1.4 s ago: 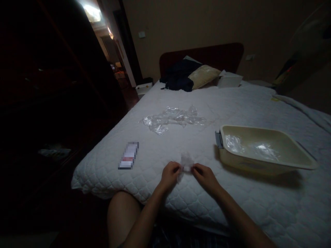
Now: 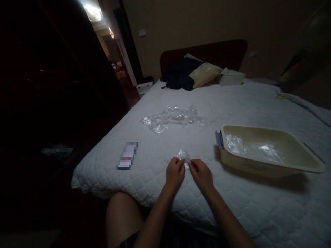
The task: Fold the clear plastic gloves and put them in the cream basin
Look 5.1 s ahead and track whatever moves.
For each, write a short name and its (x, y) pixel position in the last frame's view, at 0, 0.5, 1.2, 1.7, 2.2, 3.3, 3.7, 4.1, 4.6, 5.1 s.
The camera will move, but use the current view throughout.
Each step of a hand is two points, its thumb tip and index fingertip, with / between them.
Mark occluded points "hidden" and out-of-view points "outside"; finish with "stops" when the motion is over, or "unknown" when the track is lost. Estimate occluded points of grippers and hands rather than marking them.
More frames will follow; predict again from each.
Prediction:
clear plastic glove: (184, 158) (185, 158) (185, 161) (186, 164) (189, 166) (213, 157) (272, 135) (264, 143) (265, 149) (258, 151)
right hand: (191, 164)/(189, 163) (192, 170)/(187, 164) (191, 169)/(187, 162) (194, 165)/(197, 157) (195, 164)/(198, 155) (217, 156)/(217, 156) (271, 139)/(271, 142) (267, 144)/(265, 143) (272, 152)/(272, 146) (259, 147)/(258, 148)

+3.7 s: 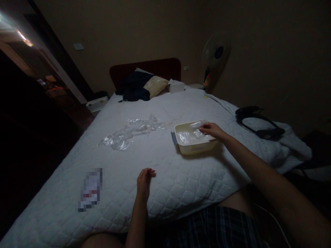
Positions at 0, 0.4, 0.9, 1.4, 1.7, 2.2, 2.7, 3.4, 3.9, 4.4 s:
clear plastic glove: (198, 126) (200, 131) (202, 135) (199, 137) (198, 138) (197, 138) hidden hidden hidden hidden
left hand: (147, 169)/(150, 170) (147, 170)/(150, 169) (147, 169)/(150, 170) (147, 170)/(150, 170) (146, 169)/(150, 170) (146, 170)/(150, 170) (146, 170)/(149, 171) (143, 166)/(146, 168) (128, 152)/(129, 149) (127, 153)/(129, 152)
right hand: (198, 129)/(200, 130) (201, 131)/(201, 131) (205, 136)/(204, 131) (199, 134)/(199, 136) (199, 139)/(197, 137) (199, 137)/(196, 135) (174, 128)/(171, 128) (152, 157)/(151, 153) stops

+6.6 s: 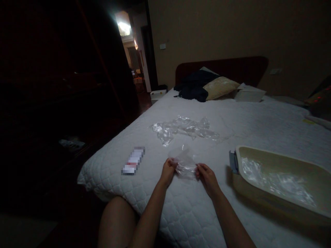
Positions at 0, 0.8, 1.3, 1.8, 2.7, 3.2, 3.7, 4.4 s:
clear plastic glove: (185, 165) (185, 171) (196, 184) (186, 192) (183, 179) (185, 179) (187, 177) (186, 176)
left hand: (178, 162)/(176, 160) (158, 156)/(169, 156) (166, 157)/(180, 164) (180, 168)/(184, 175) (175, 161)/(177, 164) (178, 164)/(178, 165) (177, 163)/(178, 165) (177, 162)/(178, 158)
right hand: (198, 166)/(197, 166) (204, 166)/(204, 168) (209, 169)/(208, 167) (198, 166)/(195, 165) (200, 166)/(196, 166) (198, 167)/(197, 167) (206, 167)/(208, 161) (200, 168)/(202, 163)

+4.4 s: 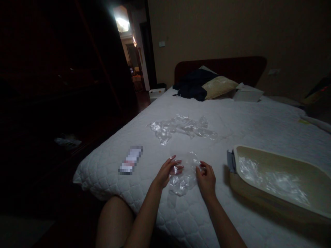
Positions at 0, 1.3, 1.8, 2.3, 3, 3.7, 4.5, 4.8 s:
clear plastic glove: (184, 175) (186, 173) (188, 174) (186, 173) (184, 174) (183, 176) (187, 174) (189, 180)
left hand: (175, 161)/(176, 157) (175, 162)/(174, 156) (176, 162)/(174, 158) (169, 177)/(168, 172) (170, 184)/(172, 181) (154, 182)/(155, 175) (175, 167)/(179, 159) (175, 167)/(179, 161)
right hand: (198, 167)/(200, 163) (205, 168)/(206, 164) (218, 178)/(220, 176) (201, 183)/(199, 181) (194, 180)/(193, 182) (193, 180)/(193, 181) (202, 182)/(202, 182) (211, 201)/(211, 196)

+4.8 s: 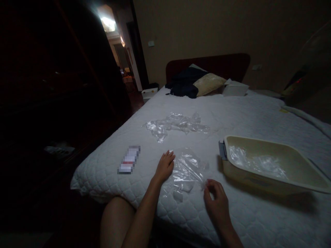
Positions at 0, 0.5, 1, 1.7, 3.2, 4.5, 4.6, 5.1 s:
clear plastic glove: (187, 172) (186, 173) (183, 172) (186, 174) (189, 172) (182, 168) stops
left hand: (172, 162)/(176, 156) (175, 163)/(176, 155) (171, 158)/(171, 151) (175, 163)/(175, 155) (175, 163)/(175, 154) (160, 168)/(162, 167) stops
right hand: (207, 187)/(207, 183) (203, 188)/(202, 186) (190, 191)/(192, 190) (201, 191)/(199, 184) (211, 171)/(208, 165) (184, 188)/(179, 184) (171, 196)/(167, 194) (167, 190)/(164, 191)

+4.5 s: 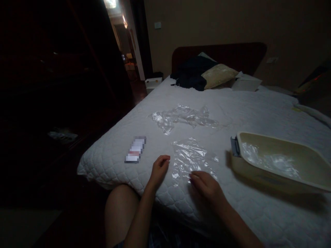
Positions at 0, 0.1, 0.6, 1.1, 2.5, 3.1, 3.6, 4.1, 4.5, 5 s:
clear plastic glove: (192, 162) (191, 162) (191, 163) (192, 156) (193, 162) (193, 164) (191, 165) (192, 167) (194, 167) (196, 170)
left hand: (168, 161)/(170, 159) (168, 160)/(170, 159) (168, 161)/(170, 159) (176, 168)/(179, 163) (177, 166)/(181, 163) (180, 171)/(184, 168) (180, 167)/(180, 165) (176, 167)/(178, 166) (175, 166)/(177, 165) (202, 160)/(204, 161)
right hand: (195, 182)/(189, 177) (181, 188)/(176, 186) (176, 182)/(173, 183) (185, 165)/(183, 166) (183, 194)/(183, 188) (187, 201)/(181, 198) (207, 182)/(202, 175) (213, 163)/(214, 165) (217, 162)/(219, 159) (216, 164)/(217, 162)

